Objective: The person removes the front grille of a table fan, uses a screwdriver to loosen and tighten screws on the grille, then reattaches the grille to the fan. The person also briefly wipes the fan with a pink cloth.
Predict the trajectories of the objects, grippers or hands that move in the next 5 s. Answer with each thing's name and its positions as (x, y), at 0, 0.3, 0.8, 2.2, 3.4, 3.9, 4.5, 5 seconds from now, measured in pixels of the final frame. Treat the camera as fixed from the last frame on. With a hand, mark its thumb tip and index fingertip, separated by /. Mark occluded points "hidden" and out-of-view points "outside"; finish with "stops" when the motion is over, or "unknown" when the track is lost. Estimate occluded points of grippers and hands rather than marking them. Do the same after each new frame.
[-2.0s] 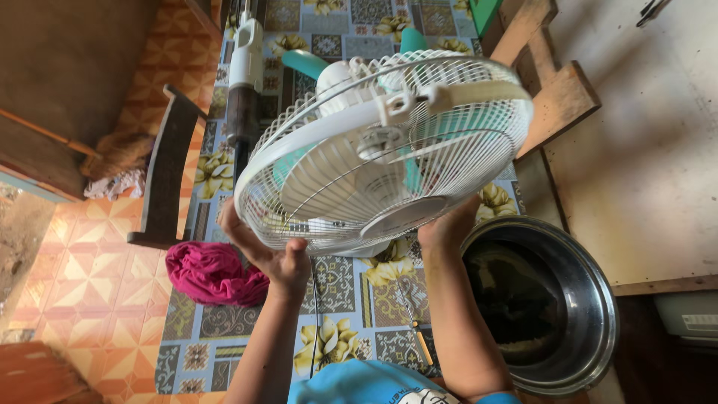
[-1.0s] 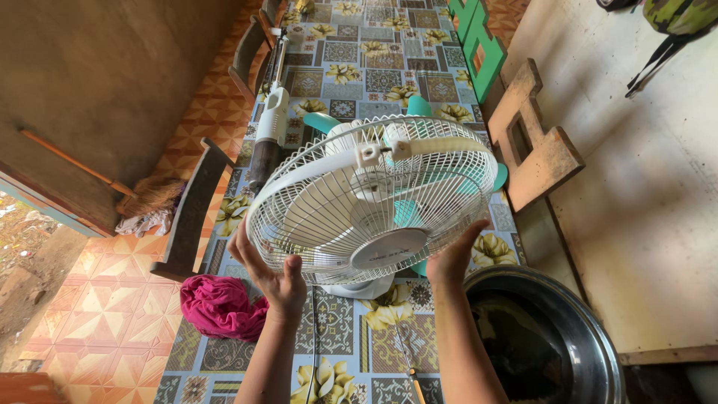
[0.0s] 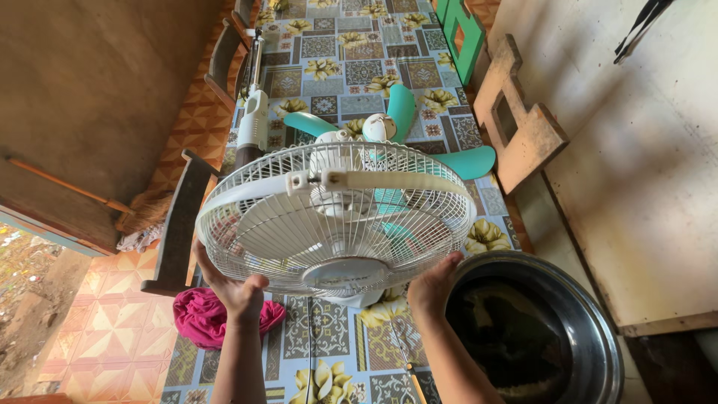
white wire front fan grille: (337, 236) (350, 233) (350, 221) (364, 217) (366, 211) (380, 208) (324, 225) (344, 223)
white table fan body: (340, 202) (347, 201) (348, 189) (357, 189) (358, 187) (371, 183) (328, 198) (338, 194)
left hand: (263, 283)/(207, 226) (272, 274)/(218, 230) (284, 259)/(224, 225) (275, 273)/(245, 233) (265, 262)/(258, 221) (317, 257)/(263, 235) (222, 263)/(195, 225) (206, 260)/(194, 223)
right hand: (451, 252)/(459, 250) (463, 237)/(452, 224) (458, 177)/(463, 137) (478, 168)/(470, 127) (474, 164)/(474, 123) (532, 174)/(525, 133) (480, 252)/(436, 210) (488, 242)/(487, 233)

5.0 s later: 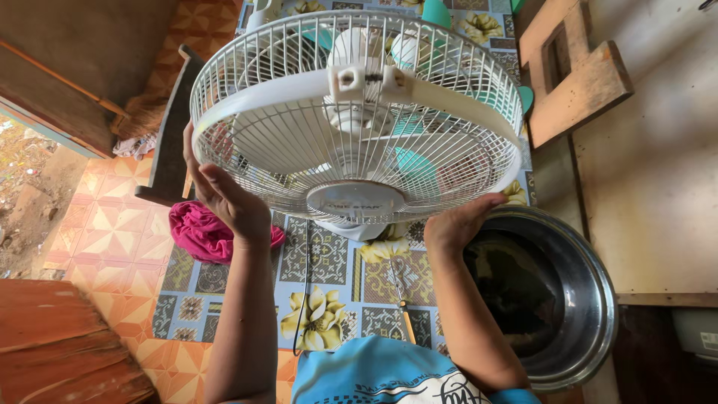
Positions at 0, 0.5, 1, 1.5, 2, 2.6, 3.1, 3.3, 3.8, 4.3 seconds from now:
white wire front fan grille: (357, 151) (368, 154) (362, 143) (372, 137) (381, 158) (376, 151) (380, 142) (384, 143) (376, 143) (356, 147)
white table fan body: (355, 118) (362, 115) (360, 111) (366, 110) (366, 122) (365, 120) (367, 118) (371, 118) (371, 118) (360, 120)
left hand: (202, 170)/(190, 127) (193, 156)/(195, 121) (187, 136)/(213, 147) (199, 150)/(211, 115) (214, 178)/(214, 137) (220, 171)/(227, 139) (210, 135)/(236, 148) (214, 139)/(235, 148) (214, 139)/(228, 141) (184, 162)/(216, 149)
right hand: (508, 194)/(506, 186) (514, 189)/(509, 175) (516, 172)/(506, 159) (518, 170)/(501, 154) (488, 187)/(518, 180) (510, 191)/(503, 187) (510, 187)/(508, 183) (511, 185)/(506, 179) (508, 182)/(502, 173) (495, 181)/(488, 165)

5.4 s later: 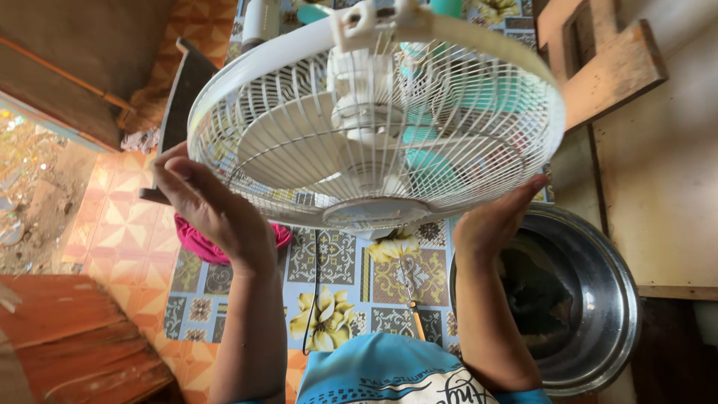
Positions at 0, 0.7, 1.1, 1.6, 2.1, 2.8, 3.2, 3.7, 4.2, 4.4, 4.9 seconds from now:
white wire front fan grille: (375, 129) (382, 134) (369, 128) (351, 139) (339, 148) (332, 161) (345, 161) (369, 165) (386, 167) (405, 179) (434, 178)
white table fan body: (366, 118) (368, 122) (368, 114) (362, 108) (360, 114) (356, 125) (357, 121) (367, 126) (360, 153) (307, 223) (307, 223)
left hand: (175, 167)/(208, 158) (179, 169)/(212, 152) (176, 164)/(207, 153) (170, 171)/(194, 163) (160, 168)/(178, 150) (201, 188)/(168, 146) (179, 175)/(182, 141) (199, 179)/(205, 139) (231, 178)/(218, 144) (249, 196)/(238, 160) (260, 213)/(257, 173)
right hand: (537, 185)/(537, 171) (539, 191)/(548, 176) (538, 181)/(527, 145) (524, 163)/(489, 154) (515, 156)/(482, 170) (497, 162)/(474, 158) (500, 156)/(495, 151) (527, 165)/(507, 133) (547, 162)/(533, 137) (568, 171)/(541, 140) (609, 192)/(596, 137)

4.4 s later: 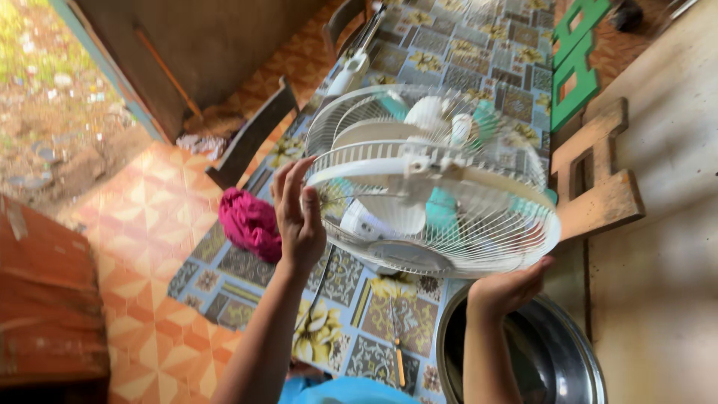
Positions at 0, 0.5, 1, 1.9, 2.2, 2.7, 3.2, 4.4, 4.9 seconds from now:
white wire front fan grille: (429, 219) (453, 223) (354, 284) (369, 337) (340, 399) outside outside outside outside
left hand: (311, 185)/(311, 160) (317, 198)/(322, 173) (257, 251)/(267, 249) (238, 303)/(261, 301) (222, 322)/(231, 333) (221, 327)/(224, 338) (272, 310)/(280, 318) (289, 330)/(286, 333) (283, 339)/(280, 343)
right hand: (559, 257)/(541, 231) (589, 281)/(584, 239) (470, 322)/(456, 298) (483, 319)/(448, 330) (460, 347)/(436, 364) (374, 337)/(365, 341) (350, 349)/(344, 343) (355, 342)/(350, 349) (358, 347)/(352, 355)

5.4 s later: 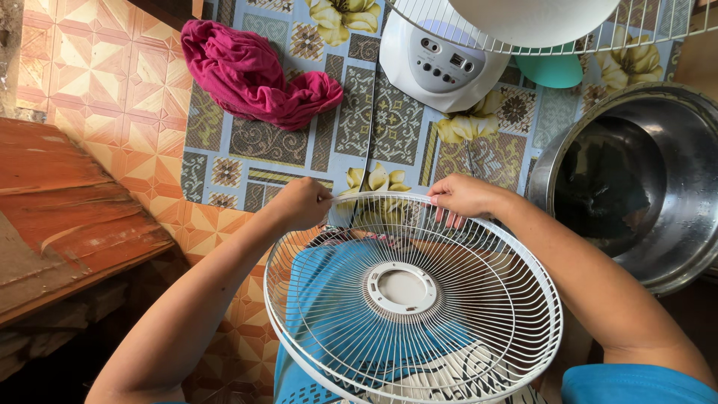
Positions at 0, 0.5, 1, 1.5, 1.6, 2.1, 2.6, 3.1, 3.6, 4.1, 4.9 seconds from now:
white wire front fan grille: (411, 295) (410, 295) (413, 296) (421, 292) (421, 292) (416, 292) (409, 274) (408, 266) (413, 255) (424, 256) (420, 244)
left hand: (337, 201)/(339, 199) (331, 201)/(337, 199) (333, 201)/(337, 200) (315, 212)/(327, 212) (314, 213)/(324, 211) (303, 214)/(322, 212) (298, 209)/(316, 207) (301, 207)/(311, 206) (306, 203)/(313, 203) (308, 145)/(292, 170) (352, 267)/(321, 246)
right hand: (421, 197)/(415, 205) (427, 197)/(415, 208) (427, 201)/(416, 212) (442, 204)/(428, 207) (441, 203)/(427, 206) (456, 202)/(447, 178) (520, 384)/(507, 313) (505, 319)/(530, 312) (523, 299)/(523, 276) (540, 289)/(542, 266) (548, 264)/(547, 242)

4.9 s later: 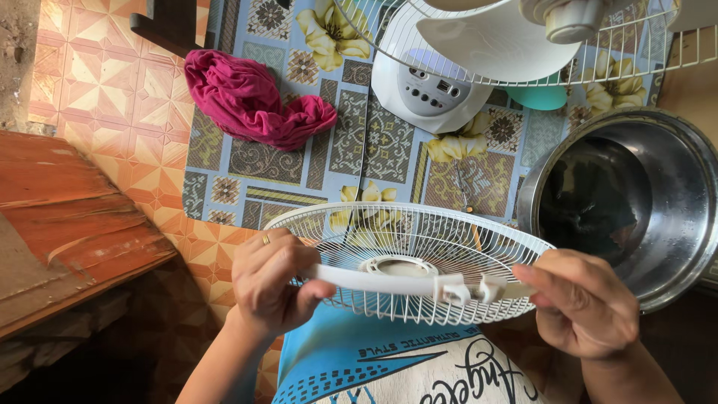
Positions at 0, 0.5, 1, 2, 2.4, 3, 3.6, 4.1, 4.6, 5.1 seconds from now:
white wire front fan grille: (406, 264) (413, 234) (434, 233) (445, 239) (448, 239) (431, 237) (417, 237) stops
orange and black screwdriver: (470, 213) (470, 213) (470, 213) (470, 213) (470, 213) (550, 248) (544, 219) (549, 213) (548, 211) (553, 208)
left hand: (340, 286)/(312, 264) (391, 257)/(371, 187) (460, 232)/(468, 190) (394, 216)/(397, 196) (394, 220)/(397, 200) (428, 218)/(425, 196) (439, 219)/(438, 196) stops
right hand: (530, 283)/(528, 262) (520, 233)/(515, 206) (499, 212)/(487, 185) (457, 227)/(474, 204) (464, 259)/(474, 248) (563, 271)/(588, 230) (560, 235)/(574, 196) (585, 228)/(580, 198) (572, 234)/(576, 200) (584, 227)/(579, 193)

